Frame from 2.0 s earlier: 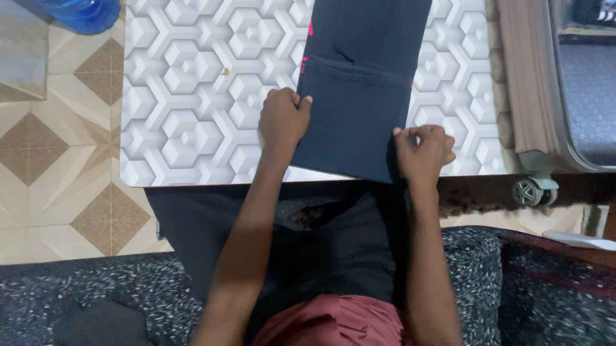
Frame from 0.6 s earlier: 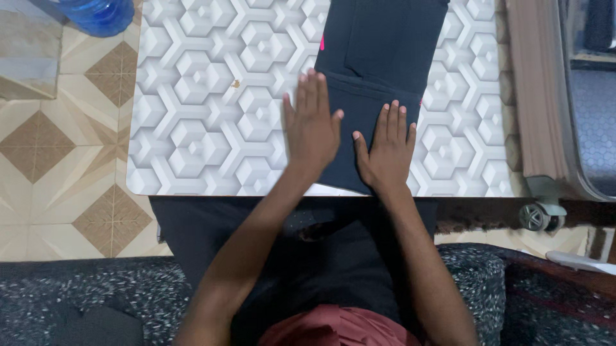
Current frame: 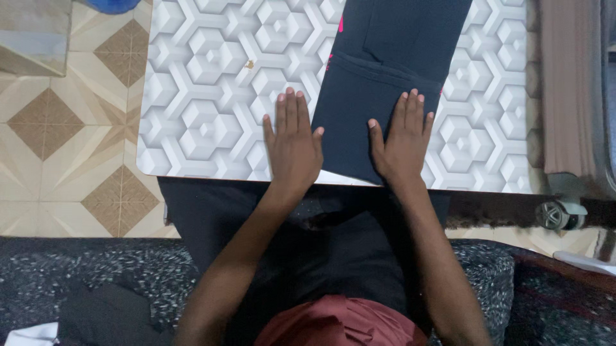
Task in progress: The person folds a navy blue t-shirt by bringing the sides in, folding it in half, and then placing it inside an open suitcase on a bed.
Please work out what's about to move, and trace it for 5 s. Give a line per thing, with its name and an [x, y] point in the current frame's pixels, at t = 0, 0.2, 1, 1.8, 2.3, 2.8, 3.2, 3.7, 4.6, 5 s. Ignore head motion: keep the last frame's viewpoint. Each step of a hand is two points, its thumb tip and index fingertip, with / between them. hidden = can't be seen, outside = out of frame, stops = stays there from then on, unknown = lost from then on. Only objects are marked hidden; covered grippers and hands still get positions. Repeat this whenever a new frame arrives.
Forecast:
navy t-shirt with pink lettering: [387, 82] [391, 80] [390, 90] [373, 116] [375, 128] [372, 124] [367, 137] [380, 78] [377, 86] [373, 94]
left hand: [322, 128]/[299, 94] [369, 111]/[362, 77] [378, 101]/[365, 75] [364, 171]/[342, 126] [354, 184]/[333, 129] [296, 184]/[322, 161] [276, 191]/[299, 188] [339, 31]/[324, 29] [324, 89]/[312, 79] [323, 107]/[306, 94]
right hand: [372, 120]/[407, 94] [367, 119]/[392, 90] [412, 120]/[451, 92] [375, 199]/[385, 152] [416, 192]/[412, 156] [412, 194]/[404, 182] [416, 224]/[416, 210] [447, 52]/[457, 45] [425, 102]/[442, 89] [415, 121]/[431, 108]

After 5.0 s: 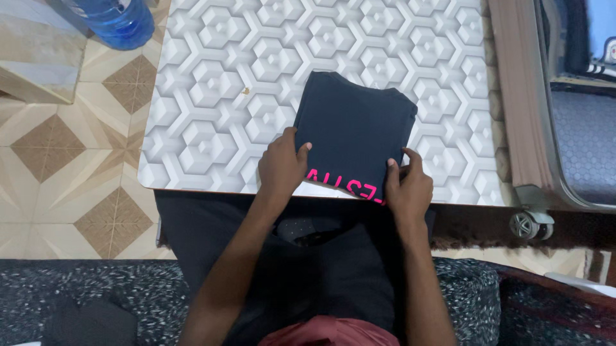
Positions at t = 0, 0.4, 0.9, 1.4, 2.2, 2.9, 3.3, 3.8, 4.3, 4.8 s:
navy t-shirt with pink lettering: [353, 136] [353, 135] [350, 131] [350, 129] [353, 135] [349, 136] [349, 137] [347, 135] [342, 122] [341, 116]
left hand: [309, 145]/[293, 133] [312, 114]/[302, 113] [316, 124]/[308, 106] [337, 150]/[317, 118] [353, 110]/[334, 80] [329, 88]/[306, 59] [355, 155]/[340, 119] [349, 176]/[333, 138] [341, 165]/[326, 131] [346, 178]/[336, 144]
right hand: [391, 161]/[405, 149] [400, 134]/[414, 119] [383, 144]/[398, 122] [343, 164]/[355, 135] [345, 161]/[365, 131] [361, 122]/[395, 99] [360, 123]/[394, 100] [360, 123]/[394, 99] [341, 158]/[354, 125] [325, 189]/[348, 147]

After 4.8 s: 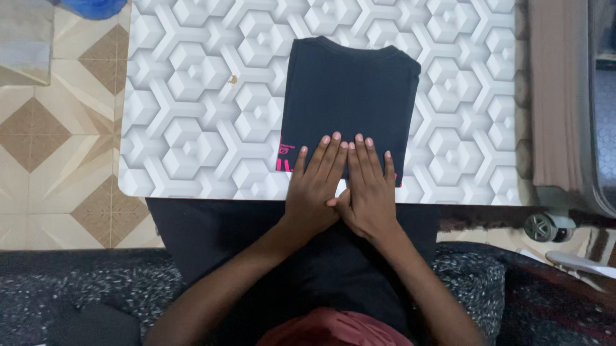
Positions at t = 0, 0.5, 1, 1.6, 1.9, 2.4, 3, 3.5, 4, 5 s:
navy t-shirt with pink lettering: [347, 111] [348, 118] [354, 118] [355, 118] [351, 112] [381, 69] [351, 102] [343, 101] [339, 109] [338, 123]
left hand: [352, 184]/[341, 145] [356, 192]/[332, 147] [360, 143]/[334, 102] [346, 94]/[322, 60] [344, 93]/[326, 59] [389, 159]/[383, 127] [291, 118]/[280, 88] [299, 151]/[306, 137] [277, 144]/[283, 136] [273, 177]/[281, 154]
right hand: [329, 197]/[354, 147] [332, 196]/[363, 148] [367, 153]/[389, 117] [371, 114]/[392, 78] [366, 100]/[389, 62] [403, 74]/[447, 61] [333, 196]/[345, 164] [390, 159]/[396, 138] [393, 170]/[388, 160] [380, 210]/[386, 173]

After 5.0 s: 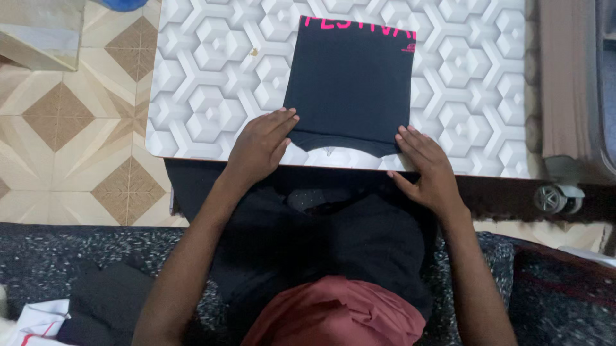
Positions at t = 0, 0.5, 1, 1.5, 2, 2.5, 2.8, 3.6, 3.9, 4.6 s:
navy t-shirt with pink lettering: [350, 86] [349, 107] [345, 125] [352, 101] [335, 77] [335, 78] [336, 81] [354, 59] [350, 65] [357, 72]
left hand: [288, 139]/[296, 117] [292, 178]/[296, 136] [278, 161]/[285, 156] [277, 23]/[275, 7] [331, 85]/[329, 54] [323, 62]/[313, 23] [299, 36]/[281, 8] [358, 136]/[350, 95] [354, 138]/[345, 98] [338, 125]/[331, 115]
right hand: [389, 172]/[395, 135] [389, 182]/[397, 153] [411, 183]/[401, 173] [464, 51]/[479, 30] [322, 113]/[337, 71] [316, 111]/[338, 70] [318, 114]/[341, 71] [356, 97]/[382, 60] [398, 87]/[443, 62] [384, 131]/[373, 131]

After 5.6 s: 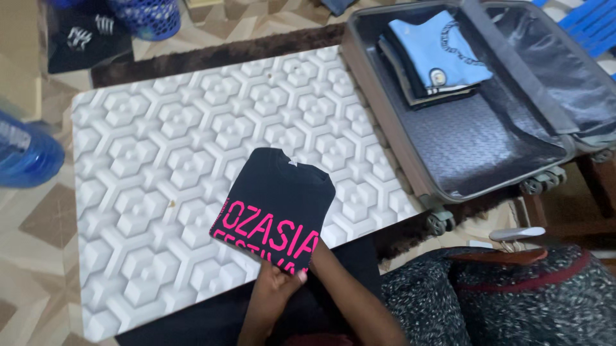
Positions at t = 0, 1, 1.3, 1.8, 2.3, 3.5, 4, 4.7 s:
navy t-shirt with pink lettering: [274, 210] [449, 47] [437, 63] [430, 70] [426, 74] [427, 69] stops
left hand: [301, 275]/[284, 245] [365, 201]/[350, 176] [363, 201]/[349, 176] [371, 196]/[355, 169] [375, 197]/[359, 175] [376, 194]/[359, 171] [377, 192]/[359, 169] [371, 199]/[353, 175]
right hand: [290, 191]/[263, 192] [487, 24]/[460, 8] [479, 48]/[452, 30] [477, 80]/[442, 70] [427, 95]/[460, 102] [394, 78]/[415, 39] [381, 94]/[401, 52] [368, 134]/[385, 109]

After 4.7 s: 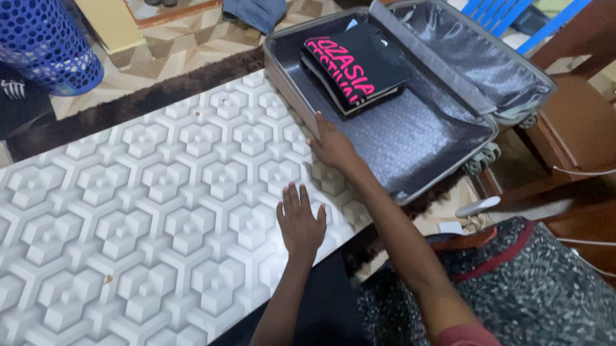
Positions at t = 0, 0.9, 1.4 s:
left hand: [323, 206]/[300, 186] [286, 259]/[274, 235] outside
right hand: [308, 140]/[320, 111] [167, 301]/[174, 245] outside

